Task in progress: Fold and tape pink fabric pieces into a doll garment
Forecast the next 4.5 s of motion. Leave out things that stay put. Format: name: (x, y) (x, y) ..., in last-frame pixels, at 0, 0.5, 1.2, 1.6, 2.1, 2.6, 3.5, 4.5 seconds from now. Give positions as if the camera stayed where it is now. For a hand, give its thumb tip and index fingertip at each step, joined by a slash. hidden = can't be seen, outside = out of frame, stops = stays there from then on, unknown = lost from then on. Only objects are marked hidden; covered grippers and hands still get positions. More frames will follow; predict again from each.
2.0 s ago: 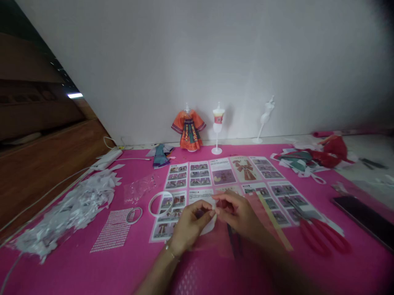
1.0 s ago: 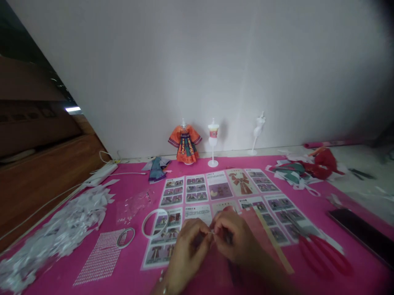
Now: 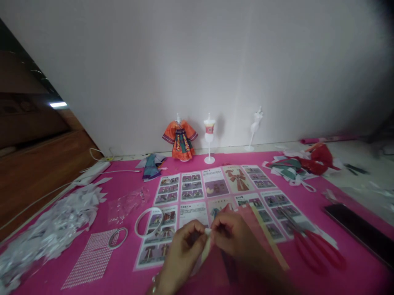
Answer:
sheer pink fabric piece with yellow trim: (241, 250) (237, 253) (235, 254) (232, 257) (231, 255) stops
right hand: (214, 235)/(214, 240) (214, 237)/(213, 242) (213, 234)/(214, 240) (215, 228)/(212, 228) (211, 229)/(207, 233) stops

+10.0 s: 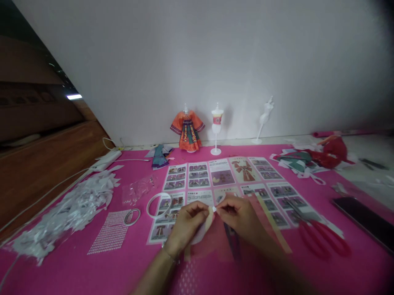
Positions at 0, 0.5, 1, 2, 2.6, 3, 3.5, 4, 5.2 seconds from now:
sheer pink fabric piece with yellow trim: (234, 231) (232, 229) (229, 225) (223, 216) (230, 228) stops
small white piece of tape: (214, 209) (216, 204) (228, 212) (258, 233) outside hidden hidden hidden outside
left hand: (210, 212)/(209, 214) (203, 209)/(200, 207) (196, 203)/(193, 203) (191, 197)/(190, 193) outside (131, 281)/(136, 277) (61, 260)/(68, 261) (75, 258)/(70, 255) outside
right hand: (219, 210)/(217, 215) (221, 205)/(220, 209) (241, 190)/(239, 192) (266, 237)/(262, 239) outside (270, 264)/(261, 256) (277, 256)/(271, 247) (278, 261)/(272, 254) outside

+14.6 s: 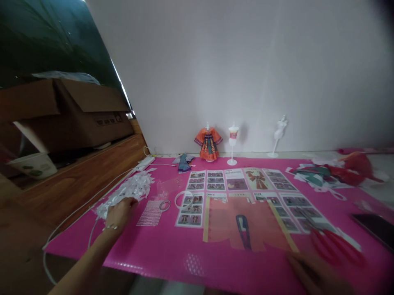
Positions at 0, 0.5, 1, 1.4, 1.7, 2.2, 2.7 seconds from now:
left hand: (136, 202)/(137, 206) (126, 212)/(126, 213) (126, 214)/(126, 214) (125, 216)/(125, 217) (123, 217)/(126, 215) (127, 213)/(127, 214) unknown

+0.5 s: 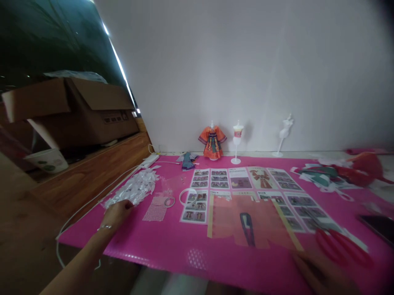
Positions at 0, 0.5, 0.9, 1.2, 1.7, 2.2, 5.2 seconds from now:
right hand: (297, 262)/(291, 256) (297, 262)/(293, 258) (297, 262)/(293, 258) (297, 262)/(293, 258) (297, 262)/(293, 257) (297, 262)/(293, 258) outside

